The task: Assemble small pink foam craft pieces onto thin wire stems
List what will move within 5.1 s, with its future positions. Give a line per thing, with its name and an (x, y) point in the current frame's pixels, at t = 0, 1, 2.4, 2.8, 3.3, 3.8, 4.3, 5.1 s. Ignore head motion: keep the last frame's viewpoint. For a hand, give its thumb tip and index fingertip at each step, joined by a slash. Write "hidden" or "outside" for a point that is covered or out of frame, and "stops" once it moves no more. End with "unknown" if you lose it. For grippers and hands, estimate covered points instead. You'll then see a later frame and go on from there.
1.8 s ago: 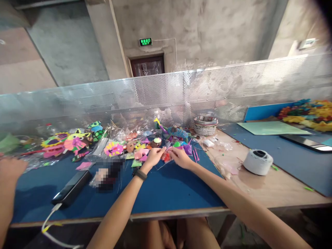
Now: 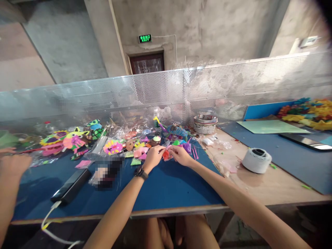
left hand: (166, 150)/(168, 149) (166, 152)/(168, 148) (164, 148)/(166, 143) (164, 149)/(167, 148) (168, 154)/(168, 158) (165, 154)/(169, 150) (167, 154)/(168, 152) (165, 150)/(163, 157)

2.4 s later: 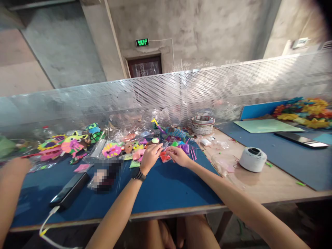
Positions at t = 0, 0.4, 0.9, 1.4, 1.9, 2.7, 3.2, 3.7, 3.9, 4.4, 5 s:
left hand: (162, 150)/(165, 144) (162, 150)/(165, 149) (166, 155)/(167, 159) (163, 155)/(167, 151) (166, 155)/(167, 153) (164, 151)/(162, 158) (164, 151)/(162, 152) (163, 151)/(163, 151) (163, 152)/(165, 152) (164, 153)/(167, 152) (165, 154)/(167, 153)

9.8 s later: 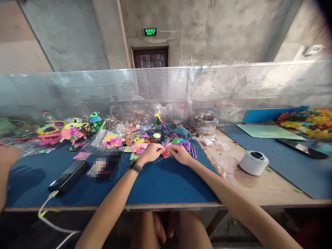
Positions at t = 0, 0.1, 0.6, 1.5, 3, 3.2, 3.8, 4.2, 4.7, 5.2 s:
thin pale wire: (158, 160) (157, 160) (157, 161) (156, 162) (159, 162) (159, 161) (159, 163) (159, 162) (163, 166) (166, 170)
right hand: (169, 150)/(167, 151) (168, 150)/(166, 151) (168, 149)/(168, 154) (167, 151)/(166, 154) (167, 153)/(166, 155) (168, 151)/(168, 153) (168, 151)/(168, 154) (168, 152)/(168, 155) (168, 153)/(167, 156) (170, 147)/(173, 155)

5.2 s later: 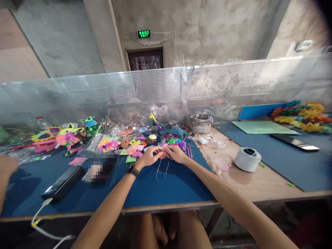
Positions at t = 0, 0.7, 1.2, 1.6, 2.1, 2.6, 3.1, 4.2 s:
thin pale wire: (162, 172) (159, 171) (163, 172) (162, 163) hidden hidden hidden hidden
left hand: (163, 152)/(165, 152) (163, 151)/(162, 156) (165, 152)/(162, 158) (162, 149)/(160, 154) (160, 146)/(159, 150) (158, 149)/(159, 150) (155, 147)/(156, 146) (154, 145)/(154, 142)
right hand: (165, 148)/(168, 156) (166, 146)/(169, 153) (167, 146)/(172, 150) (166, 144)/(172, 150) (166, 145)/(166, 153) (165, 148)/(167, 155) (169, 144)/(169, 150) (173, 140)/(174, 148)

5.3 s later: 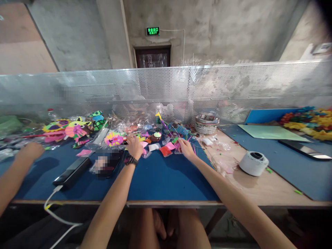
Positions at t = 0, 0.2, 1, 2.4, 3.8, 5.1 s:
left hand: (143, 144)/(137, 138) (140, 145)/(132, 140) (140, 148)/(134, 142) (137, 147)/(134, 143) (150, 134)/(147, 139) (159, 140)/(161, 140)

